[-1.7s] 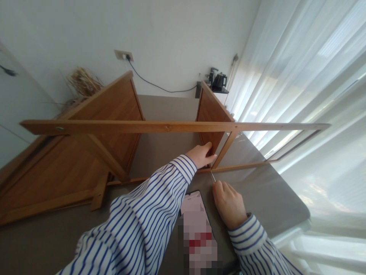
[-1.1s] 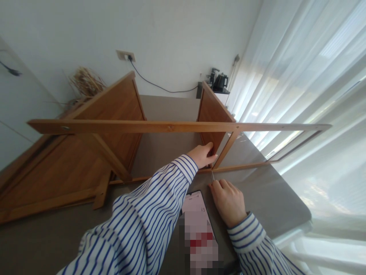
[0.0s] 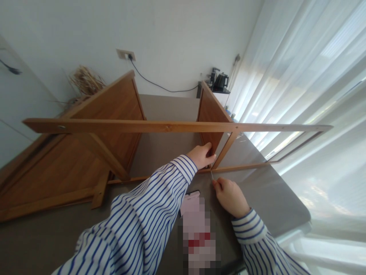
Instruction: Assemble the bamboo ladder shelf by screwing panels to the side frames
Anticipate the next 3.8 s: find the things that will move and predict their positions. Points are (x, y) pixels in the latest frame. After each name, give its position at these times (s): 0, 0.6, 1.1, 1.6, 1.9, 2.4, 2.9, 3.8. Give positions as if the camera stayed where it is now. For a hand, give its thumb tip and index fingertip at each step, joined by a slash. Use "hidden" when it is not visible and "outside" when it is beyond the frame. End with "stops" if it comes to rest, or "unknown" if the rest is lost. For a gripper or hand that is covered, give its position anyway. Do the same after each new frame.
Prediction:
small metal hex key: (212, 176) (213, 178) (213, 179) (213, 178) (213, 178) (213, 183) (230, 175) (228, 176)
right hand: (215, 182)/(217, 191) (214, 185)/(216, 187) (217, 188)/(217, 193) (217, 187)/(214, 180) (217, 186)/(214, 183) (217, 190)/(217, 194) (234, 184)/(232, 185) (232, 183)/(230, 185)

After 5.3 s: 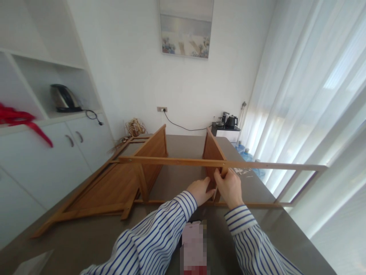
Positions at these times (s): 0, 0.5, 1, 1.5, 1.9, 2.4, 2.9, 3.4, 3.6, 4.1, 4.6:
bamboo shelf panel: (212, 157) (213, 170) (213, 168) (214, 168) (214, 169) (215, 163) (216, 160) (213, 155) stops
left hand: (215, 191)/(211, 185) (219, 152)/(234, 148) (217, 158)/(225, 162) (220, 157)/(225, 163) (227, 167)/(230, 164) (227, 167)/(230, 167) (226, 167)/(231, 160) (179, 215)/(185, 213) (170, 234)/(172, 229) (177, 236)/(174, 227) (176, 229)/(174, 227)
right hand: (219, 171)/(222, 179) (219, 170)/(221, 179) (218, 168)/(219, 176) (218, 168)/(217, 172) (218, 169)/(220, 176) stops

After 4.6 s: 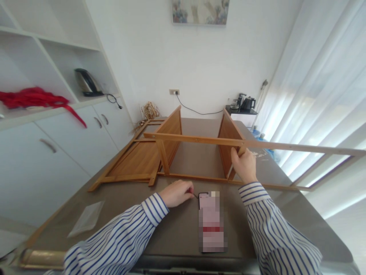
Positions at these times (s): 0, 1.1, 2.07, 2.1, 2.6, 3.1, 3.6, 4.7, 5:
small metal hex key: hidden hidden hidden hidden hidden hidden hidden (250, 152) (259, 146)
small dark screw: (195, 196) (243, 147) (243, 143) (243, 143) hidden hidden hidden (242, 143) (242, 143)
bamboo shelf panel: (228, 136) (228, 136) (228, 136) (228, 136) (228, 136) (228, 136) (227, 140) (228, 145) (229, 146)
left hand: (194, 196)/(192, 194) (242, 149)/(246, 145) (242, 151)/(246, 148) (243, 152)/(246, 148) (246, 151)/(245, 149) (244, 145)/(247, 140) (244, 146)/(244, 137) (234, 133)/(244, 137) (238, 135)/(246, 137)
right hand: (235, 149)/(236, 156) (235, 149)/(236, 155) (235, 149)/(235, 152) (235, 149)/(235, 152) (235, 150)/(235, 154) (234, 149)/(234, 153) (234, 149)/(234, 155) (251, 157)/(249, 148) (258, 158)/(257, 148)

